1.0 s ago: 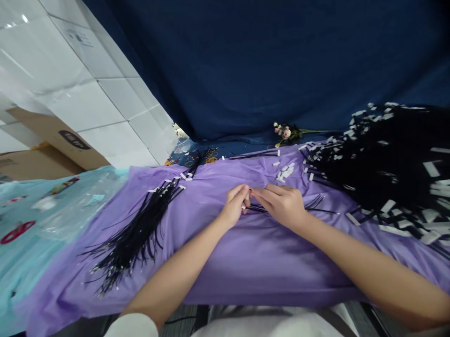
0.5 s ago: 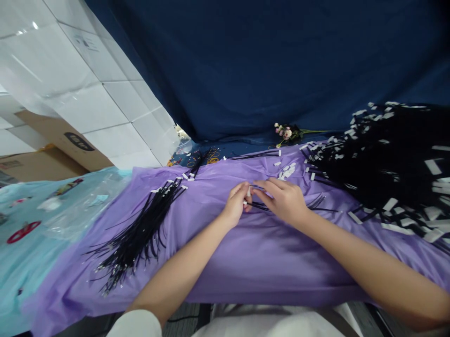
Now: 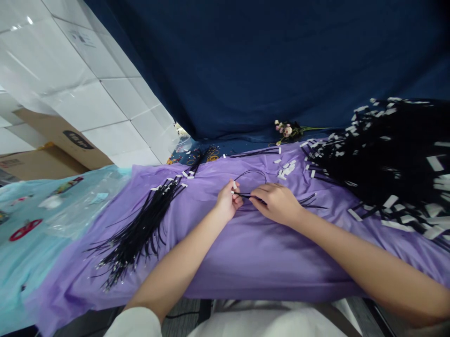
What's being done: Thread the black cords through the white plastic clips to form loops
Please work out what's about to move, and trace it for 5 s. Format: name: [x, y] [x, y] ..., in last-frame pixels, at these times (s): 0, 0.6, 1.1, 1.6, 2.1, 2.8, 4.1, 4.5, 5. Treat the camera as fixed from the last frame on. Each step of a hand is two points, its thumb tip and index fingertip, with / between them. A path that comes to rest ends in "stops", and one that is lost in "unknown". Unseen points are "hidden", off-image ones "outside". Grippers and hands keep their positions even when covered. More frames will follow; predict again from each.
small bunch of black cords with white clips: [249, 196] [252, 196] [252, 197] [261, 200] [260, 199] [259, 197] [264, 203] stops
left hand: [233, 180]/[237, 184] [239, 180]/[243, 186] [241, 179]/[243, 187] [238, 180]/[241, 187] [236, 180]/[239, 186] [234, 183]/[234, 186] [243, 175]/[246, 187] stops
right hand: [253, 199]/[253, 199] [252, 197]/[249, 198] [255, 193]/[252, 195] [273, 167]/[277, 170] [277, 167]/[281, 166] [278, 164]/[274, 157] [260, 190]/[276, 198] [259, 188]/[273, 200] [262, 189]/[260, 192]

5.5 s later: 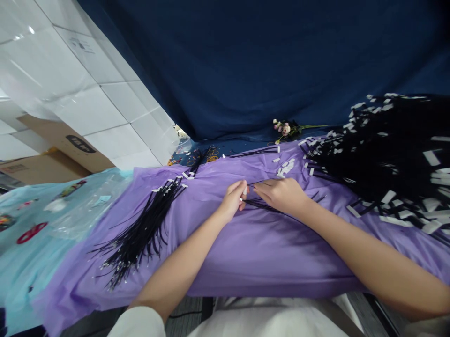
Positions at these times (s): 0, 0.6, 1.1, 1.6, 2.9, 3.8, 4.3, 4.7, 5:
small bunch of black cords with white clips: [262, 204] [248, 180] [211, 164] [187, 167] [181, 167] [172, 167] [173, 168] [170, 169] [174, 168]
left hand: [248, 179]/[248, 191] [238, 140]/[238, 161] [181, 104]/[193, 135] [142, 100]/[160, 127] [151, 97]/[166, 127] [139, 97]/[166, 124] [141, 96]/[168, 122] [145, 101]/[173, 123] [154, 104]/[179, 126]
right hand: [257, 189]/[258, 190] [245, 155]/[252, 164] [192, 119]/[203, 137] [179, 162]/[182, 163] [222, 75]/[217, 83] [173, 121]/[183, 143] [173, 127]/[186, 150] [179, 113]/[182, 139] [174, 107]/[182, 140]

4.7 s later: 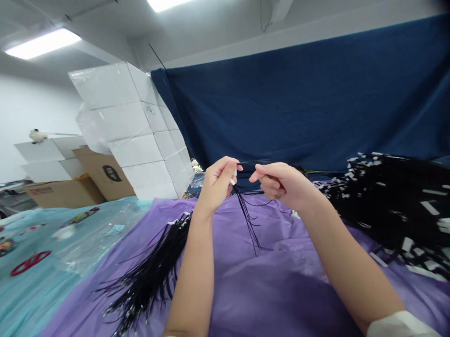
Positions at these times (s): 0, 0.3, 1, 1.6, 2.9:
left hand: [236, 159]/[241, 169] [239, 160]/[243, 171] [242, 164]/[245, 175] [242, 165]/[242, 180] [254, 170]/[248, 174]
right hand: [255, 166]/[251, 180] [250, 162]/[246, 180] [249, 165]/[247, 184] [249, 171]/[249, 189] [252, 168]/[255, 168]

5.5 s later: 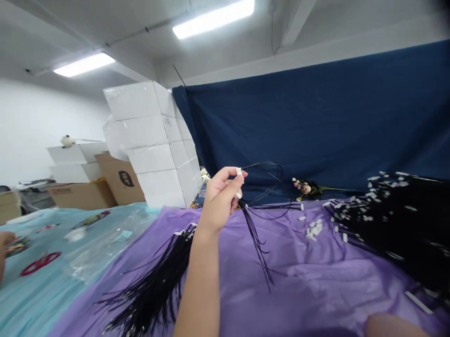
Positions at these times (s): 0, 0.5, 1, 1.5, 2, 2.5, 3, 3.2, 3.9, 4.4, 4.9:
small bunch of black cords with white clips: [247, 208] [259, 208] [259, 211] [258, 212] stops
left hand: [245, 175]/[245, 176] [252, 176]/[252, 178] [244, 175]/[245, 179] [242, 173]/[240, 180] [236, 170]/[231, 182] [240, 170]/[235, 182] [248, 176]/[244, 184] [249, 177]/[247, 183] [253, 175]/[255, 178] [254, 176]/[257, 182] [253, 176]/[256, 183]

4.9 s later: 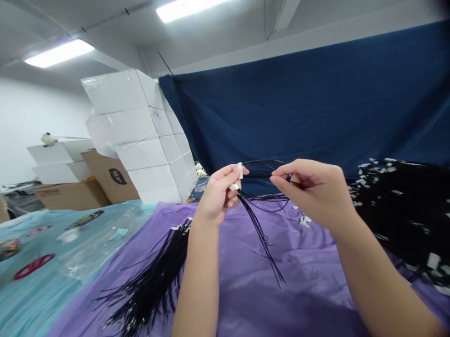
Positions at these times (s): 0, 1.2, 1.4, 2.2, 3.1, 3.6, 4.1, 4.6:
left hand: [243, 166]/[247, 173] [257, 180]/[258, 189] [257, 182]/[254, 194] [235, 162]/[237, 169] [241, 163]/[243, 170] [244, 166]/[243, 172] [247, 167]/[247, 170] [236, 162]/[237, 162]
right hand: [276, 179]/[275, 180] [266, 183]/[265, 185] [265, 187]/[263, 190] [266, 203]/[257, 201] [260, 191]/[256, 186] [318, 138]/[312, 142] [277, 173]/[273, 166] [276, 178]/[272, 177]

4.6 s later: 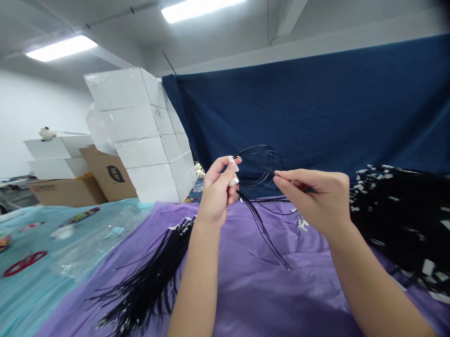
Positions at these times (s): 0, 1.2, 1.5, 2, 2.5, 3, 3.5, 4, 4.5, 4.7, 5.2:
small bunch of black cords with white clips: [250, 198] [250, 200] [250, 200] [251, 200] [250, 202] [251, 206] [262, 208] [264, 210] [259, 209] [260, 209] [255, 202]
left hand: [240, 163]/[240, 163] [242, 163]/[243, 164] [242, 162]/[243, 164] [241, 161]/[244, 163] [243, 164]/[246, 166] [252, 169]/[252, 173] [270, 176]/[269, 182] [274, 179]/[271, 188] [268, 178]/[266, 187] [267, 177]/[265, 185] [241, 161]/[242, 168]
right hand: [279, 180]/[275, 179] [280, 181]/[276, 183] [278, 185]/[275, 185] [276, 187]/[273, 187] [283, 181]/[281, 181] [284, 183]/[282, 177] [282, 182]/[284, 184] [285, 181]/[285, 185] [279, 182]/[280, 186] [279, 182]/[280, 186] [287, 179]/[289, 174]

